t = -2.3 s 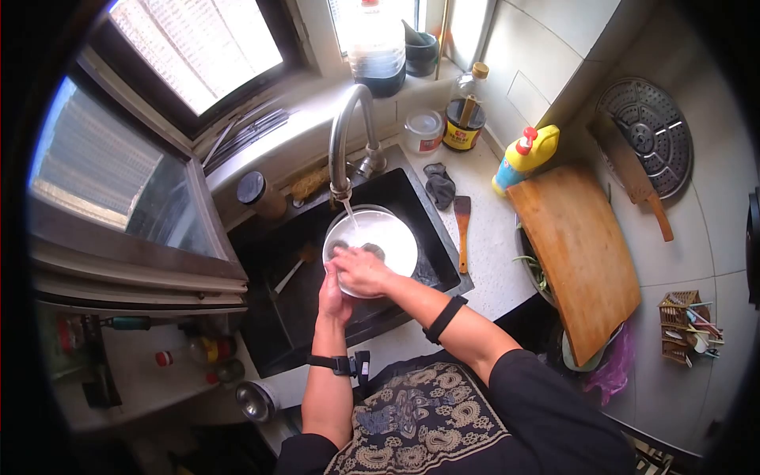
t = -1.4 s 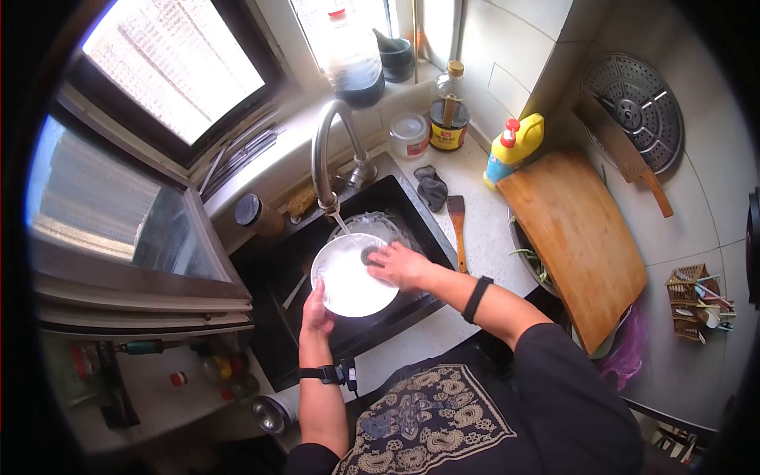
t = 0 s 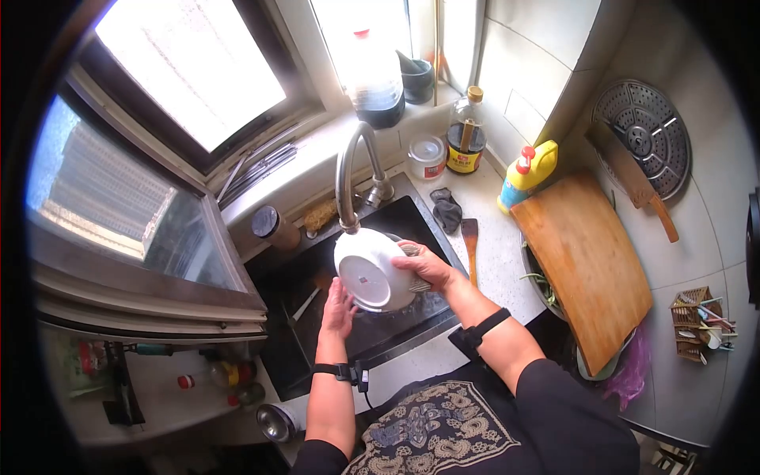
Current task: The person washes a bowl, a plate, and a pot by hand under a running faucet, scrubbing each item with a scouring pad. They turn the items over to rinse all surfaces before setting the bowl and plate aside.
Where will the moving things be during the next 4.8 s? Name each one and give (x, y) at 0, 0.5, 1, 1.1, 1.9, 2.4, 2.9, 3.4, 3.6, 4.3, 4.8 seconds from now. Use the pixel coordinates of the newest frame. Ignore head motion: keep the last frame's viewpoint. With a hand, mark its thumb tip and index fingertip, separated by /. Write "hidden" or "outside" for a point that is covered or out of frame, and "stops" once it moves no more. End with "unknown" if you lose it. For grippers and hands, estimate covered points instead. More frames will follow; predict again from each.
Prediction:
white patterned bowl: (373, 271) (368, 286) (365, 285) (356, 278) (371, 273) (358, 284) (368, 268) (333, 329) (314, 376) (335, 403) (337, 400)
grey-green scouring pad: (407, 251) (406, 240) (383, 248) (396, 253) (414, 248) (373, 298) (397, 296) (404, 303) (394, 308) (370, 318) (376, 312)
left hand: (336, 279)/(349, 277) (351, 296)/(345, 279) (351, 298)/(343, 283) (340, 294)/(332, 277) (334, 286)/(344, 272) (318, 280)/(358, 270) (349, 295)/(347, 275) (311, 355)/(301, 336) (299, 415)/(297, 399) (317, 430)/(321, 421) (314, 426)/(321, 421)
right hand: (394, 260)/(385, 252) (395, 239)/(398, 237) (373, 250)/(375, 243) (385, 253)/(389, 246) (397, 239)/(393, 235) (371, 309)/(362, 296) (397, 300)/(388, 290) (399, 312)/(396, 298) (389, 318)/(385, 303) (368, 328)/(363, 313) (373, 322)/(369, 308)

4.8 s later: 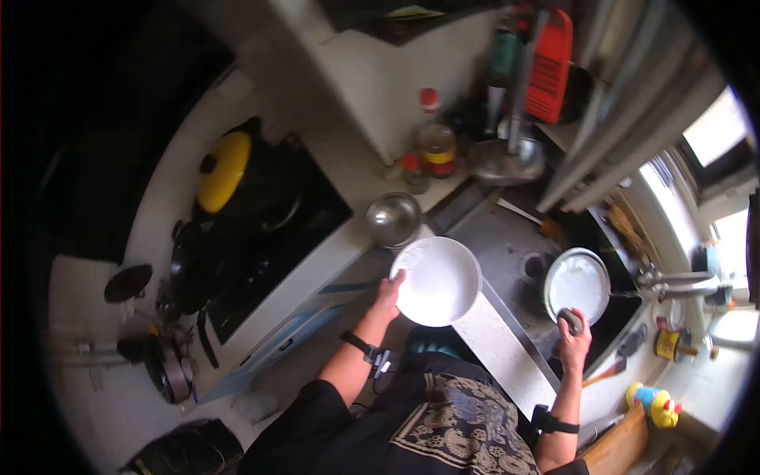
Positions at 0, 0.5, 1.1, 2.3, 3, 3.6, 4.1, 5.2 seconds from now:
white patterned bowl: (436, 281) (419, 268) (432, 270) stops
white deep plate: (578, 286) (578, 286) (578, 286) (580, 298) (588, 296) (585, 297) (592, 294) (590, 307)
grey-green scouring pad: (571, 321) (586, 330) (600, 311) (593, 323) (611, 316) (588, 325) (591, 309) (585, 302)
left hand: (404, 270)/(407, 272) (396, 261)/(399, 264) (513, 292)/(511, 285) (560, 293)/(543, 280) (580, 293)/(582, 292) (576, 278)/(580, 281) (580, 281)/(587, 287) (574, 308)/(584, 294)
right hand: (561, 321)/(571, 311) (579, 328)/(586, 323) (594, 309)/(603, 305) (596, 322)/(596, 317) (606, 320)/(616, 311) (585, 325)/(585, 322) (589, 308)/(590, 307) (583, 304)/(585, 295)

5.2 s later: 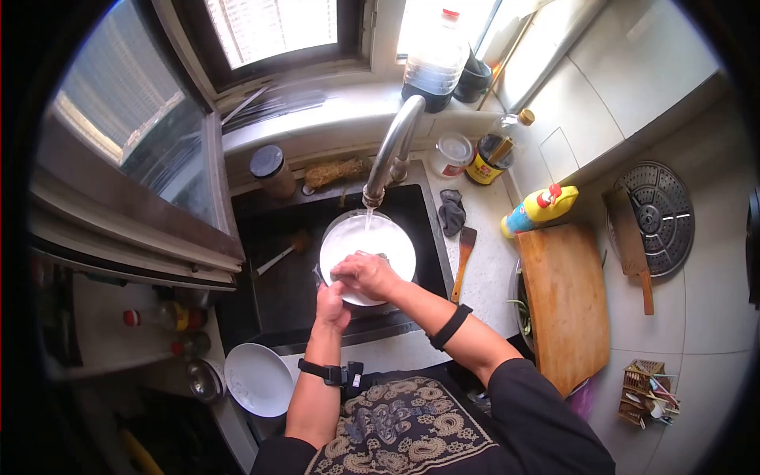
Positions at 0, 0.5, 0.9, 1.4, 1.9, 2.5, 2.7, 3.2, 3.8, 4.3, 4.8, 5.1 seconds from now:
white deep plate: (368, 259) (376, 272) (371, 270) (358, 259) (350, 263) (346, 264) (345, 265) (355, 267) (359, 262) (365, 255) (360, 255) (366, 267)
grey-green scouring pad: (344, 273) (378, 226) (356, 254) (346, 291) (382, 275) (364, 288) (361, 268) (338, 262) (343, 276) (349, 266) (358, 281) (383, 243)
left hand: (348, 284)/(346, 263) (354, 296)/(355, 272) (346, 293)/(345, 269) (322, 271)/(335, 262) (324, 273)/(329, 262) (320, 276)/(325, 265) (320, 275)/(322, 264) (321, 274)/(330, 264) (319, 267)/(339, 258) (318, 260)/(343, 251) (321, 263)/(338, 252) (325, 269)/(342, 261)
right hand: (345, 276)/(337, 271) (367, 234)/(368, 220) (353, 262)/(344, 252) (345, 296)/(348, 291) (375, 278)/(380, 273) (357, 293)/(360, 285) (357, 260)/(360, 251) (344, 278)/(341, 263) (353, 288)/(346, 277) (348, 286)/(348, 278) (353, 286)/(357, 284) (367, 255)/(371, 248)

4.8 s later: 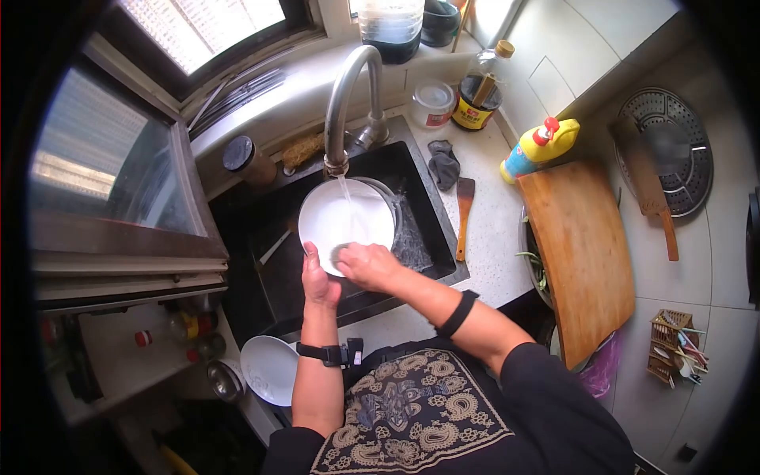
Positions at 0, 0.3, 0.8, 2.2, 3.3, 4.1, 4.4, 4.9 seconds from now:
white deep plate: (347, 227) (355, 239) (352, 235) (336, 220) (338, 236) (340, 246) (340, 247) (348, 242)
grey-green scouring pad: (342, 256) (364, 210) (375, 199) (364, 234) (493, 203) (497, 188) stops
dark grey scouring cloth: (443, 164) (443, 164) (443, 164) (443, 164) (443, 164) (364, 223) (339, 236) (377, 215)
left hand: (306, 244)/(325, 229) (312, 249)/(330, 237) (309, 249)/(329, 235) (309, 242)/(319, 224) (318, 257)/(321, 237) (319, 263)/(323, 246) (322, 264)/(323, 244) (341, 266)/(340, 249)
right hand: (344, 262)/(349, 258) (355, 225)/(359, 218) (370, 214)/(379, 194) (364, 253)/(357, 237) (455, 190)/(464, 169) (376, 201)/(354, 205) (327, 254)/(330, 225) (367, 199)/(366, 197)

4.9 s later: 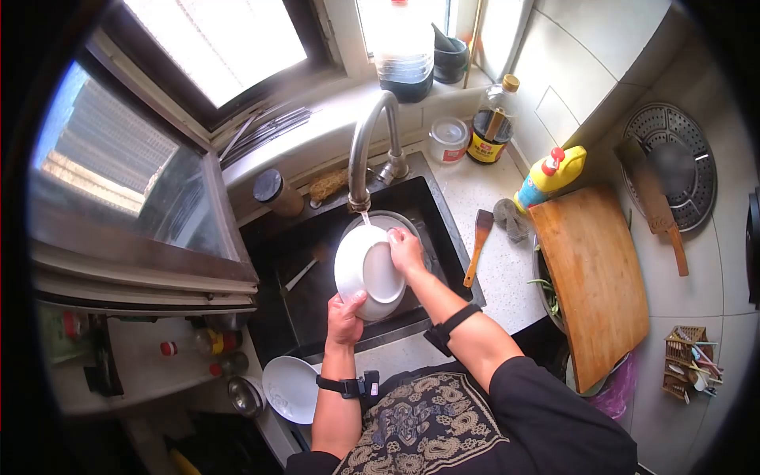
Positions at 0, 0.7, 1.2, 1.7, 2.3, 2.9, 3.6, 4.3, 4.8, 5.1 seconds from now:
white deep plate: (370, 272) (368, 272) (357, 256) (388, 288) (362, 269) (352, 266) (359, 267) (361, 266) (375, 261) (371, 263)
dark grey scouring cloth: (398, 247) (340, 254) (403, 251) (384, 226) (386, 223) (374, 245) (375, 239) (401, 239) (372, 296) (381, 295)
left hand: (363, 294)/(363, 278) (360, 280)/(362, 271) (348, 283)/(344, 262) (357, 287)/(366, 271) (344, 292)/(341, 272) (323, 291)/(336, 272) (329, 285)/(339, 268) (327, 287)/(338, 271) (338, 266)/(361, 259) (336, 279)/(353, 265)
right hand: (388, 232)/(388, 229) (341, 268)/(337, 259) (391, 233)/(391, 235) (369, 237)/(371, 232) (375, 222)/(375, 222) (368, 250)/(371, 232) (366, 248)/(368, 231) (383, 239)/(373, 236) (381, 306)/(371, 292) (376, 311)/(374, 282)

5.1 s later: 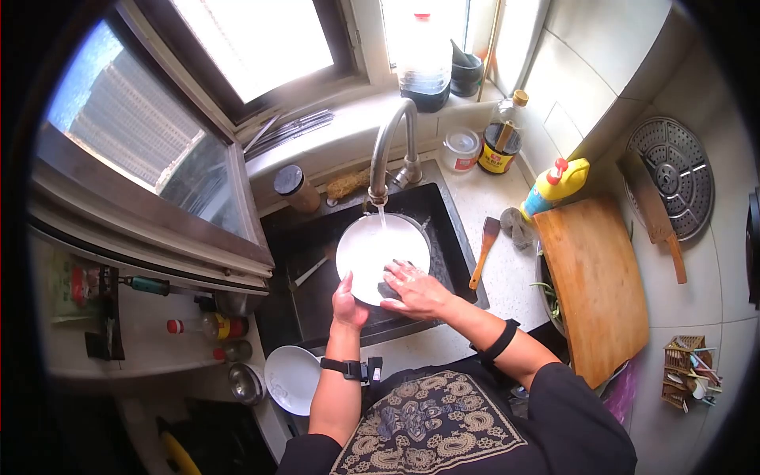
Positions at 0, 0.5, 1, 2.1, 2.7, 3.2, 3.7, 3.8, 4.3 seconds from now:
white deep plate: (382, 259) (373, 268) (343, 266) (296, 386) (304, 385) (297, 378) stops
white deep plate: (395, 247) (395, 247) (395, 247) (395, 247) (395, 247) (394, 254) (395, 251) (397, 251) (406, 258)
dark grey scouring cloth: (391, 286) (398, 265) (414, 264) (427, 270) (419, 240) (422, 236) (418, 236) (417, 231) (440, 241)
left hand: (348, 271)/(365, 259) (352, 281)/(351, 265) (329, 294)/(318, 268) (284, 409)/(287, 403) (290, 407)/(286, 407) (272, 392)/(260, 386) (304, 309)/(298, 296) (307, 300)/(305, 290) (380, 284)/(386, 285)
right hand: (384, 303)/(384, 276) (396, 273)/(390, 258) (398, 267)/(406, 265) (414, 268)/(427, 258) (418, 245)/(423, 232) (418, 241)/(423, 231) (415, 241)/(419, 233) (416, 238)/(420, 231) (432, 249)/(432, 246)

